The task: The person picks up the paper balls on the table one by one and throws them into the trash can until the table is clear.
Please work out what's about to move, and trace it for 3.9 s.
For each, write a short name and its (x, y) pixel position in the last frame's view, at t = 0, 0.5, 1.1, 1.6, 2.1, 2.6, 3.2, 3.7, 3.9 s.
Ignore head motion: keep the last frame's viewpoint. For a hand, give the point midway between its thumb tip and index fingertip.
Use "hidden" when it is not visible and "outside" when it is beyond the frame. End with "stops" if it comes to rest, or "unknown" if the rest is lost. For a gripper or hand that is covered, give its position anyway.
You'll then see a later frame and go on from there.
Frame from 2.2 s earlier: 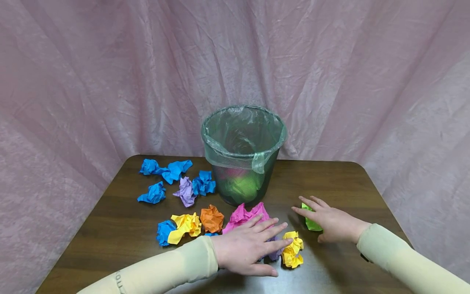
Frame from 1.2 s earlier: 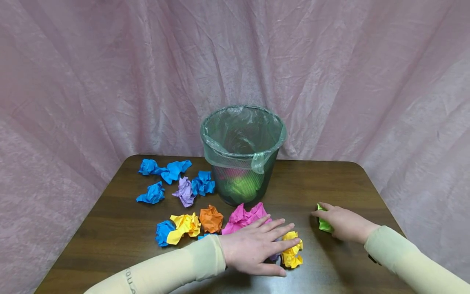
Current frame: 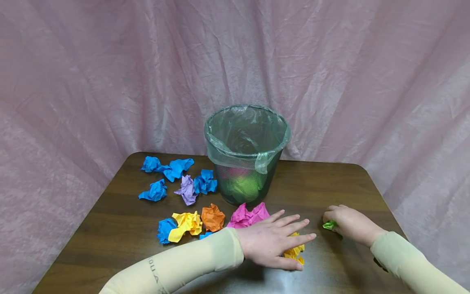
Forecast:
green crumpled paper ball: (330, 224) (330, 224) (328, 219) (329, 211) (337, 201) (343, 191) (345, 177) (345, 164) (344, 160)
right hand: (327, 228) (326, 228) (324, 221) (322, 213) (331, 202) (335, 192) (338, 180) (338, 167) (337, 163)

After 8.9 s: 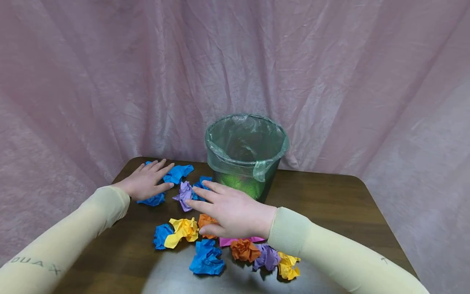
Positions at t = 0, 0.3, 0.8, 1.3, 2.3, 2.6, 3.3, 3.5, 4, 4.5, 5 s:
blue crumpled paper ball: (153, 199) (153, 199) (153, 199) (160, 195) (160, 200) (159, 201) (159, 202) (157, 202) (156, 187) (161, 173) (168, 154)
left hand: (173, 174) (172, 184) (169, 194) (166, 200) (164, 199) (164, 201) (162, 202) (160, 202) (159, 188) (166, 171) (171, 153)
right hand: (191, 215) (189, 224) (187, 234) stops

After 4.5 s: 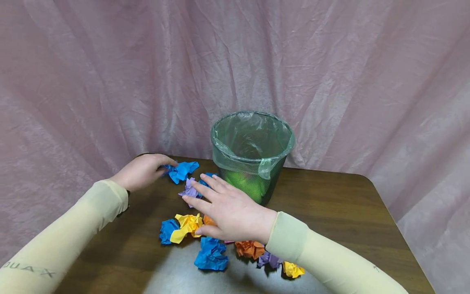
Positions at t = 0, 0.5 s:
blue crumpled paper ball: (167, 169) (173, 151)
left hand: (171, 168) (177, 150)
right hand: (188, 214) (199, 195)

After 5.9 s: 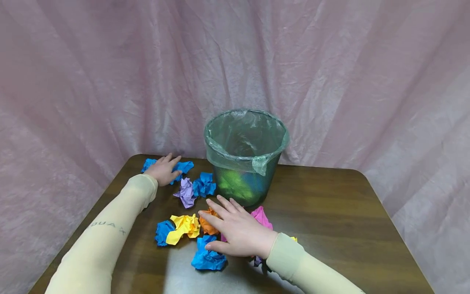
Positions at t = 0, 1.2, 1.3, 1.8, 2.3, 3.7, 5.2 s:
elongated blue crumpled paper ball: (181, 170) (182, 171) (181, 172) (177, 175) (174, 182) (159, 185) (161, 169)
left hand: (180, 164) (180, 173) (179, 174) (175, 183) (169, 189) (157, 188) (159, 171)

